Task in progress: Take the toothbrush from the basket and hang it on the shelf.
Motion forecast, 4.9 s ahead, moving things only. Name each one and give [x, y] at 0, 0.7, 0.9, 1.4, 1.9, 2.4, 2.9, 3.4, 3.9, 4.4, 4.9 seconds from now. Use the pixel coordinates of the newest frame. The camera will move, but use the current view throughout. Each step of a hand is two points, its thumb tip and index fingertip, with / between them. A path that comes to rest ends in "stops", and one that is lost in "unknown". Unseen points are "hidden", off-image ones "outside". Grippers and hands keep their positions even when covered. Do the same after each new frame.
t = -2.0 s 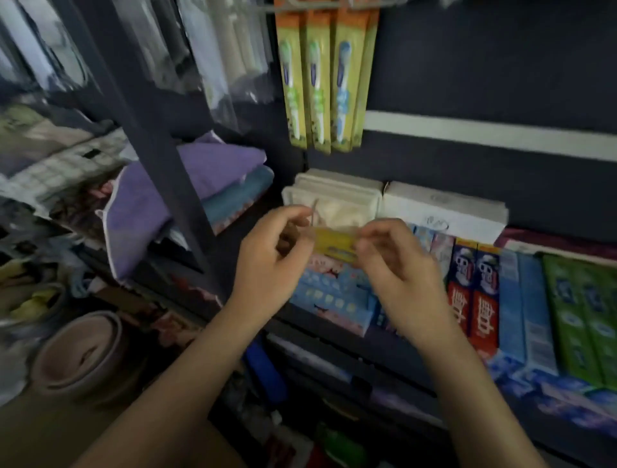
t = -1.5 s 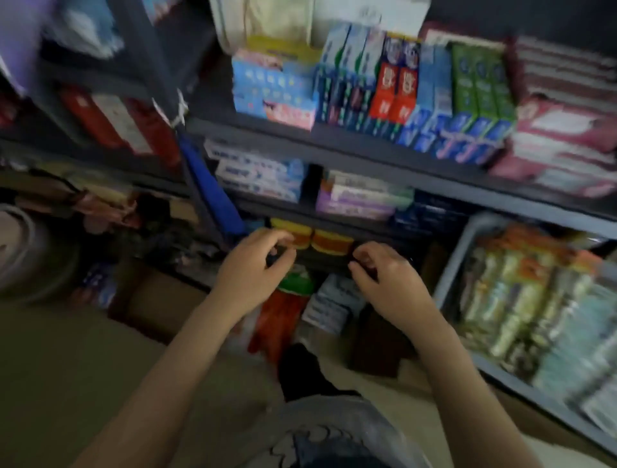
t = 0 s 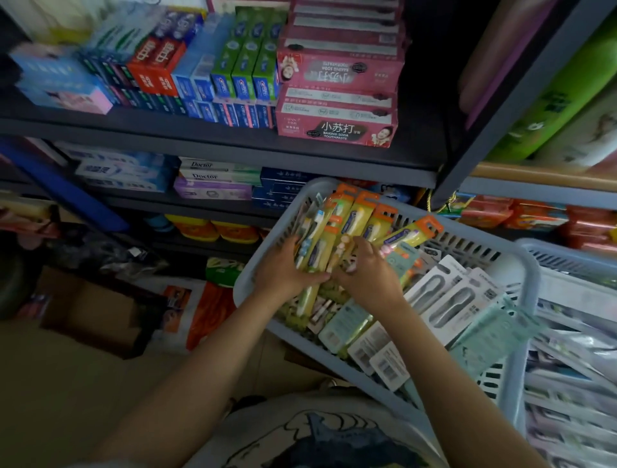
orange toothbrush in yellow pack: hidden [349, 225] [356, 217] [352, 224] outside outside outside outside outside outside outside
green toothbrush in yellow pack: [321, 253] [315, 254] [311, 259] [295, 265] [19, 251] outside outside outside outside outside outside
blue toothbrush in yellow pack: hidden [311, 227] [307, 227] [278, 231] [43, 185] outside outside outside outside outside outside
left hand: [339, 271]/[304, 237] [329, 249]/[326, 230] [327, 251]/[324, 237] [311, 249]/[311, 239] [91, 231]/[95, 215] outside outside outside outside outside outside
right hand: [333, 267]/[353, 234] [327, 236]/[333, 255] [323, 239]/[331, 256] [334, 220]/[330, 232] [104, 138]/[112, 175] outside outside outside outside outside outside

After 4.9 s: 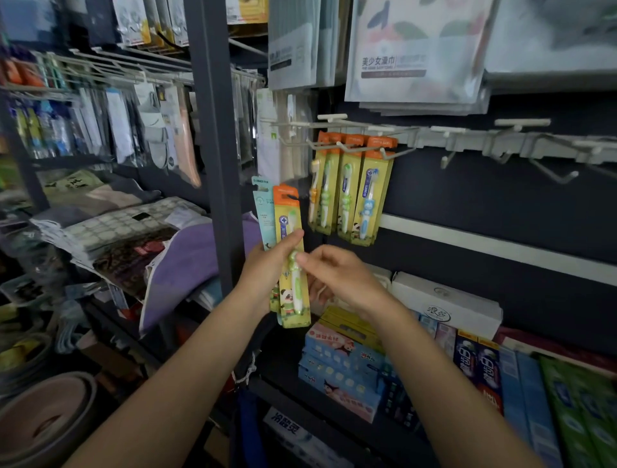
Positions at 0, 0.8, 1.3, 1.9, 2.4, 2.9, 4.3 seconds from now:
green toothbrush in yellow pack: [291, 258] [323, 207] [320, 203] [327, 195] stops
green toothbrush in yellow pack: hidden [281, 240] [281, 237] [285, 248] [320, 260] [354, 215] [365, 194]
blue toothbrush in yellow pack: [265, 232] [261, 224] [264, 222] [268, 233] [294, 244] [287, 247] [305, 258]
orange toothbrush in yellow pack: hidden hidden hidden hidden [308, 221] [302, 252] [298, 264]
left hand: [301, 230]/[303, 234] [285, 225]/[292, 234] [286, 220]/[294, 225] [298, 239]/[297, 236] [314, 242]/[320, 244] [305, 232]/[310, 245] [300, 238]/[312, 245]
right hand: [295, 256]/[303, 270] [334, 209]/[329, 213] [320, 232]/[318, 237] [334, 247]/[334, 265] [310, 266]/[316, 260] [353, 227]/[349, 226] [340, 260]/[342, 265]

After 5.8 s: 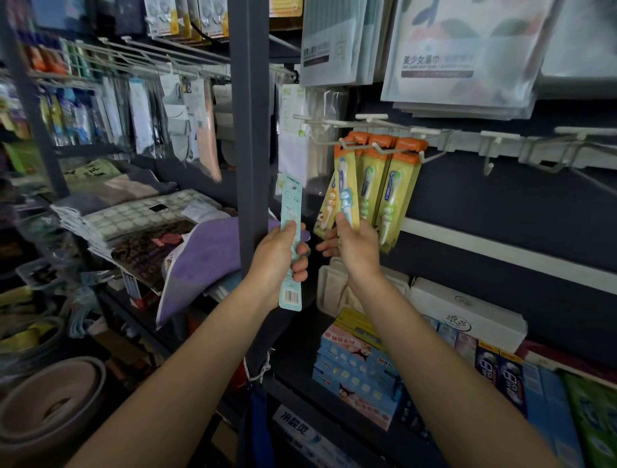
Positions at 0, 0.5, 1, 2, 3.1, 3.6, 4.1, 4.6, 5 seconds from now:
blue toothbrush in yellow pack: [347, 196] [347, 192] [348, 190] [342, 217] [337, 195] [350, 193] [349, 193] [354, 168] [354, 168]
orange toothbrush in yellow pack: [290, 243] [294, 242] [306, 252] [304, 249] [303, 242] [302, 242] [301, 256] [337, 238] [345, 225]
left hand: [294, 222]/[306, 229] [289, 213]/[312, 228] [317, 236]/[320, 240] [322, 245]/[315, 241] [308, 229]/[313, 234] [308, 229]/[312, 232] [309, 259]/[308, 251] [336, 250]/[344, 245] [340, 232]/[351, 232]
right hand: [341, 214]/[335, 225] [333, 218]/[325, 231] [327, 232]/[317, 245] [342, 268]/[340, 276] [339, 218]/[337, 222] [340, 211]/[338, 216] [332, 229]/[339, 243] [344, 246]/[338, 248] [347, 229]/[345, 221]

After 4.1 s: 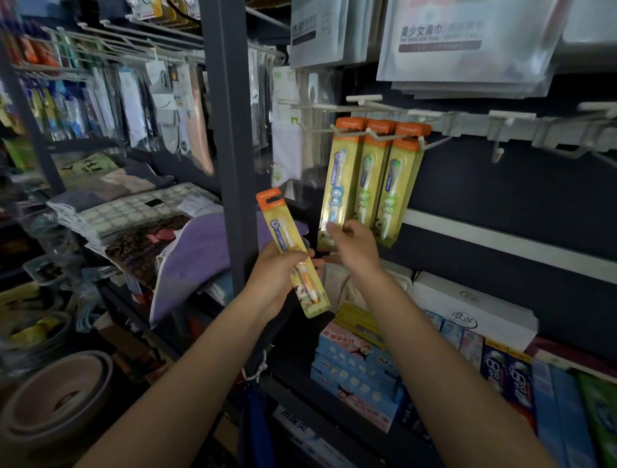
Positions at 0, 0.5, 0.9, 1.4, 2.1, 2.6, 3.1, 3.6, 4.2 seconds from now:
blue toothbrush in yellow pack: [338, 186] [337, 159] stops
orange toothbrush in yellow pack: [293, 254] [331, 236] [335, 221] [348, 204] [355, 198] [366, 186] [363, 191] stops
left hand: [304, 255]/[303, 247] [331, 246]/[339, 241] [335, 227]/[347, 227] [349, 203]/[353, 201] [349, 215]/[352, 217] [350, 230]/[350, 230] [321, 394]/[323, 377] outside outside
right hand: [329, 223]/[335, 238] [339, 242]/[333, 245] [342, 223]/[341, 215] [353, 229]/[357, 222] [351, 244]/[354, 248] [356, 239]/[354, 249] [359, 414]/[362, 404] outside outside

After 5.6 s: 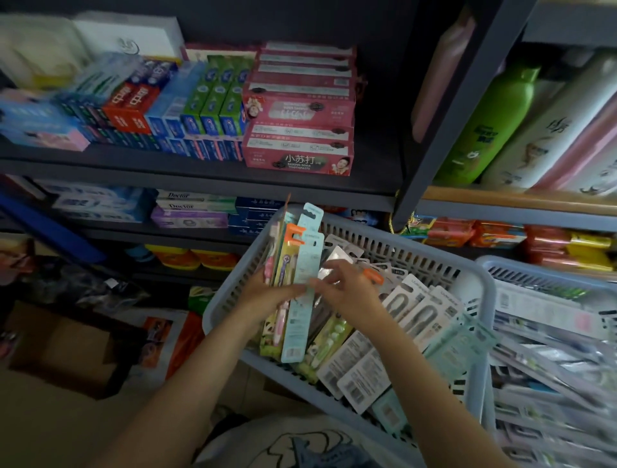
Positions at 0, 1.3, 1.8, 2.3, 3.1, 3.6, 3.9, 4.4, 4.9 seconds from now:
green toothbrush in yellow pack: [328, 343] outside outside outside outside outside outside stops
pink toothbrush in yellow pack: [281, 294] outside outside outside outside outside outside outside outside
pink toothbrush in yellow pack: [303, 294] outside outside outside outside outside outside outside outside
pink toothbrush in yellow pack: [273, 253] outside outside outside outside outside outside outside outside
left hand: [308, 288]/[301, 266] outside outside outside outside outside outside outside outside
right hand: [310, 279]/[320, 267] outside outside outside outside outside outside/[5, 3] outside outside

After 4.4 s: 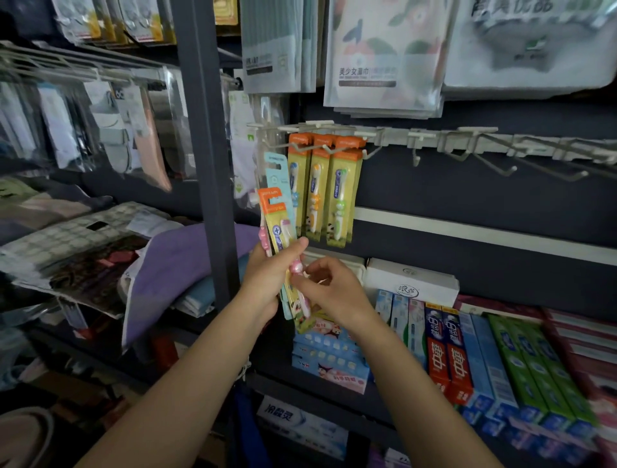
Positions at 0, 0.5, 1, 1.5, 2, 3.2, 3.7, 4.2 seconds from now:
pink toothbrush in yellow pack: [287, 259] [297, 226] [319, 198] [311, 200] [313, 190] stops
pink toothbrush in yellow pack: [279, 181] [283, 247] [286, 228] [279, 231] [281, 241] [297, 218] [302, 188] [300, 192]
orange toothbrush in yellow pack: hidden [266, 258] [266, 250] [263, 246] [262, 263] [268, 281] [271, 267] [269, 275]
pink toothbrush in yellow pack: [263, 232] [248, 238] [248, 231] [252, 222] [243, 240] [241, 247] [241, 239] [240, 240]
left hand: [303, 239]/[298, 233] [283, 252]/[285, 243] [288, 255]/[284, 237] [277, 251]/[275, 229] [285, 269]/[283, 249] [275, 266]/[275, 260] [272, 251]/[275, 247] [267, 259]/[273, 258]
right hand: [290, 273]/[301, 273] [311, 238]/[310, 241] [322, 209]/[318, 219] [308, 248]/[304, 253] [309, 261]/[307, 278] [305, 231]/[302, 232] [300, 219]/[297, 223] [295, 229]/[288, 246]

